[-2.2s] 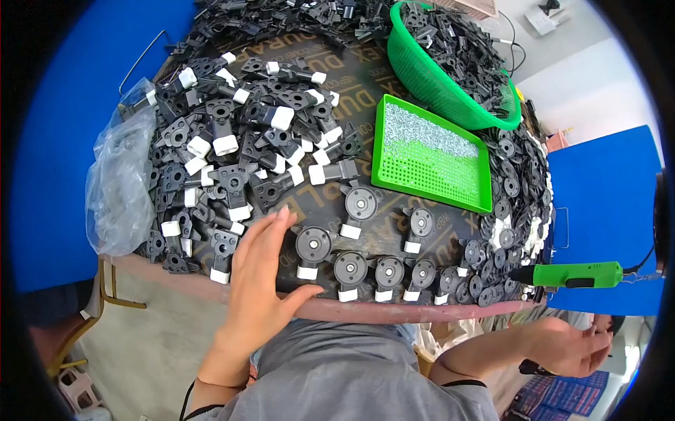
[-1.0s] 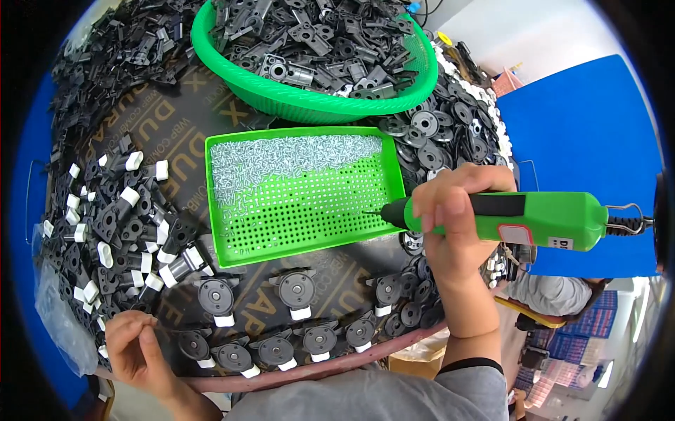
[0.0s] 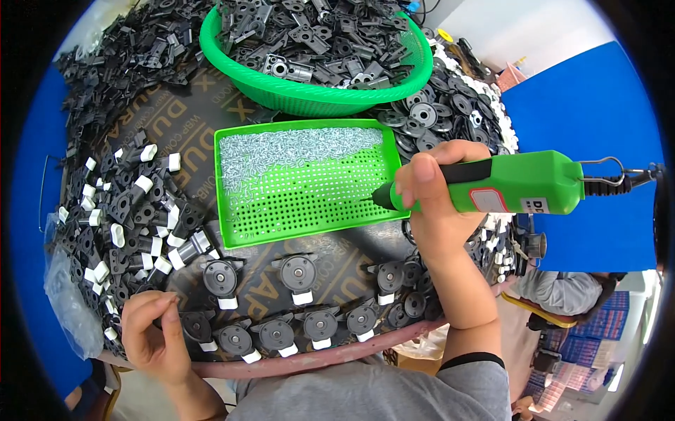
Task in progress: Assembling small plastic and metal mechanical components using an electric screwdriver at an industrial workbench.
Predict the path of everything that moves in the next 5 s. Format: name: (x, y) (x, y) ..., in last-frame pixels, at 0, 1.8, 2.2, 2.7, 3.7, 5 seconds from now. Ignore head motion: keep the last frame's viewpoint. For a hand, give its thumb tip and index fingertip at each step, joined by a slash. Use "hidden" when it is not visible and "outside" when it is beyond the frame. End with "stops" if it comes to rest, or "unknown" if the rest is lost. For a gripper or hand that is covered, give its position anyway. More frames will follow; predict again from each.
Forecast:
green electric screwdriver: (487, 185) (517, 310) (513, 308) (511, 305) (511, 312) (506, 308)
left hand: (166, 305)/(161, 300) (384, 296)/(388, 257) (382, 294)/(389, 256) (385, 293)/(397, 255) (388, 288)/(400, 265) (384, 296)/(391, 260)
right hand: (397, 162)/(428, 157) (475, 310)/(522, 275) (466, 308)/(513, 275) (485, 314)/(513, 275) (495, 326)/(526, 294) (484, 321)/(518, 288)

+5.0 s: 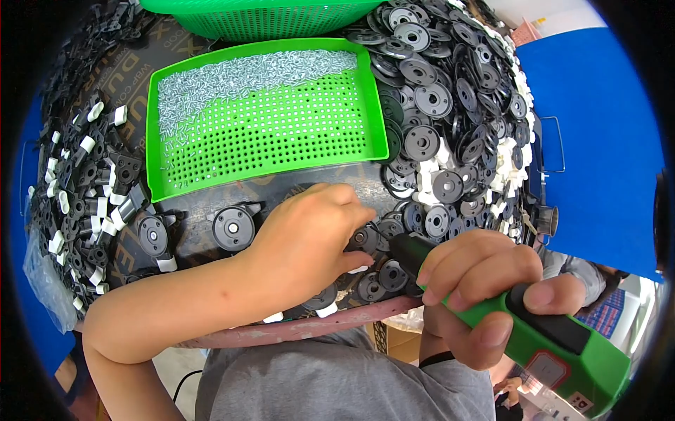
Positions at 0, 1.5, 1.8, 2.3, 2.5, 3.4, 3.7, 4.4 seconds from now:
green electric screwdriver: (517, 324) (525, 118) (525, 120) (495, 288) (502, 289) (525, 109) (549, 146) (513, 327)
black disc assembly with white tip: (365, 239) (354, 215) (354, 216) (351, 214) (359, 214) stops
left hand: (354, 262)/(365, 217) (348, 240)/(345, 205) (347, 238)/(346, 202) (346, 237)/(339, 209) (350, 237)/(343, 212) (350, 235)/(340, 208) (350, 236)/(342, 204) (351, 238)/(350, 196)
right hand: (476, 339)/(543, 292) (449, 70)/(481, 41) (454, 75)/(488, 45) (425, 307)/(511, 236) (393, 325)/(480, 248) (454, 55)/(482, 39) (527, 95)/(544, 61) (447, 326)/(525, 278)

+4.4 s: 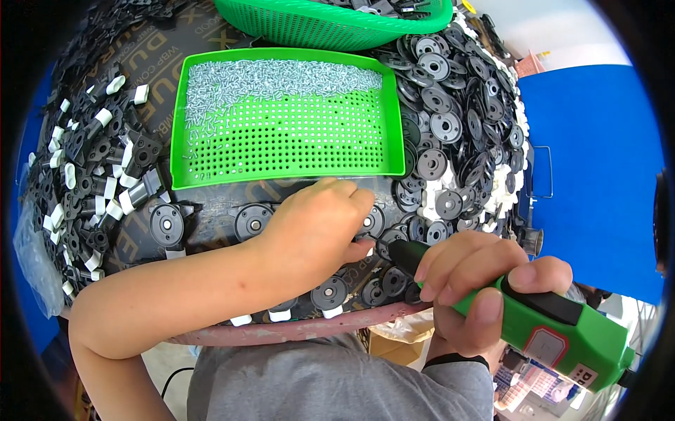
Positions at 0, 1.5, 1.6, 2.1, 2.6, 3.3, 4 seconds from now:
green electric screwdriver: (519, 310) (559, 289) (562, 233) (525, 152) (511, 363) (441, 398) (565, 256)
black disc assembly with white tip: (370, 222) (383, 215) (385, 212) (379, 209) stops
black disc assembly with white tip: (328, 293) (328, 293) (328, 293) (328, 293) (334, 291) (339, 286) (356, 265)
left hand: (359, 245)/(363, 206) (368, 235)/(363, 213) (366, 237)/(367, 208) (321, 326)/(316, 271) (334, 315)/(324, 269) (336, 309)/(330, 271) (349, 288)/(338, 247)
right hand: (470, 312)/(526, 275) (547, 280)/(572, 247) (547, 193)/(571, 161) (465, 104)/(494, 89) (521, 387)/(566, 351) (397, 411)/(449, 392) (558, 213)/(586, 182)

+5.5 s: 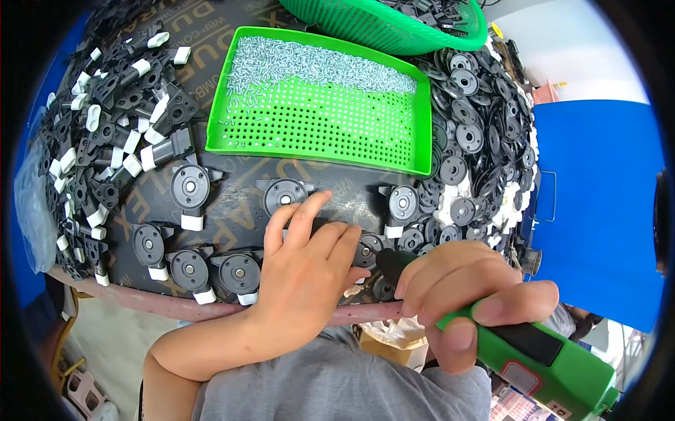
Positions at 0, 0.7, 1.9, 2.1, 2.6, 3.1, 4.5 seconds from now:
green electric screwdriver: (501, 342) (538, 157) (500, 354) (488, 356) (567, 185) (531, 150) (546, 231)
black disc assembly with white tip: (286, 199) (286, 199) (286, 199) (286, 199) (286, 199) (309, 203) (315, 205)
left hand: (354, 275)/(352, 231) (356, 272)/(345, 225) (360, 269)/(360, 225) (356, 268)/(357, 226) (301, 245)/(290, 176) (300, 235)/(297, 182) (316, 233)/(307, 185)
right hand: (443, 340)/(497, 301) (498, 108)/(520, 95) (436, 355)/(489, 330) (417, 357)/(469, 335) (526, 131)/(550, 114) (482, 104)/(503, 91) (521, 205)/(545, 136)

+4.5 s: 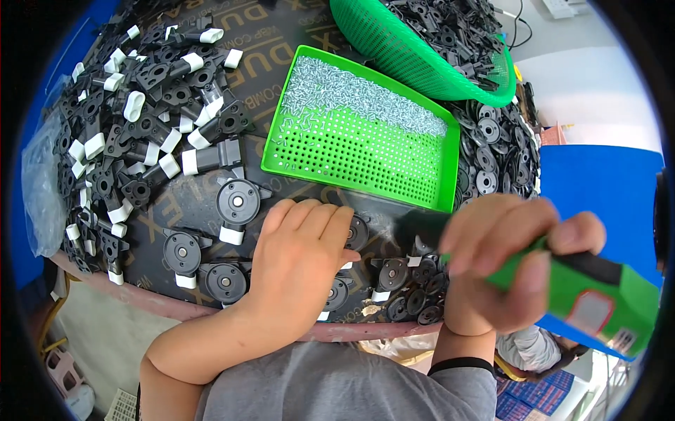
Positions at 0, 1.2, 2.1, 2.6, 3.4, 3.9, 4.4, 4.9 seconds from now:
green electric screwdriver: (548, 279) (500, 323) (560, 246) (534, 183) (519, 325) (507, 311) (519, 320) (498, 319)
left hand: (347, 256)/(346, 213) (340, 250)/(342, 210) (348, 255)/(347, 212) (343, 252)/(336, 203) (346, 250)/(347, 201) (346, 252)/(352, 206) (347, 258)/(352, 244) (342, 250)/(352, 205)
right hand: (536, 262)/(558, 223) (449, 338)/(520, 286) (567, 224)/(584, 188) (500, 135)/(521, 124) (496, 336)/(543, 292) (470, 334)/(518, 283) (510, 350)/(557, 302) (450, 333)/(504, 285)

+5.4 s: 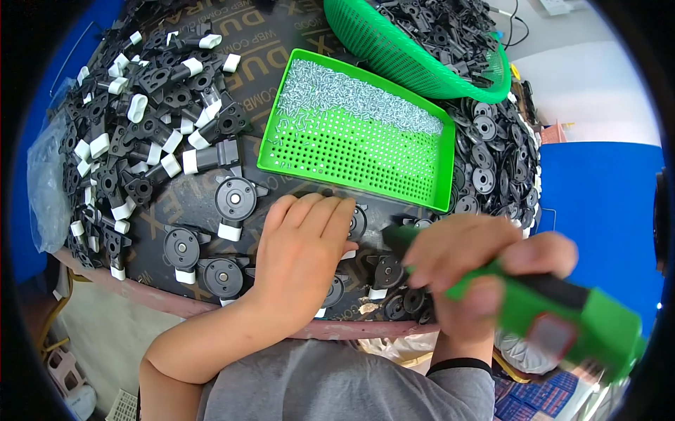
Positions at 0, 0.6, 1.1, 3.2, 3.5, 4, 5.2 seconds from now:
green electric screwdriver: (522, 300) (532, 189) (571, 260) (530, 182) (531, 179) (514, 393) (493, 393)
black disc assembly with white tip: (331, 289) (331, 289) (329, 291) (352, 276) stops
left hand: (348, 248)/(351, 202) (320, 314)/(319, 267) (329, 319)/(322, 262) (348, 301)/(339, 251) (326, 304)/(308, 250) (341, 300)/(340, 253) (344, 291)/(345, 275)
right hand: (492, 301)/(524, 250) (500, 145)/(519, 136) (566, 227)/(586, 199) (491, 142)/(509, 130) (487, 138)/(506, 125) (479, 401)/(525, 331) (459, 407)/(504, 369)

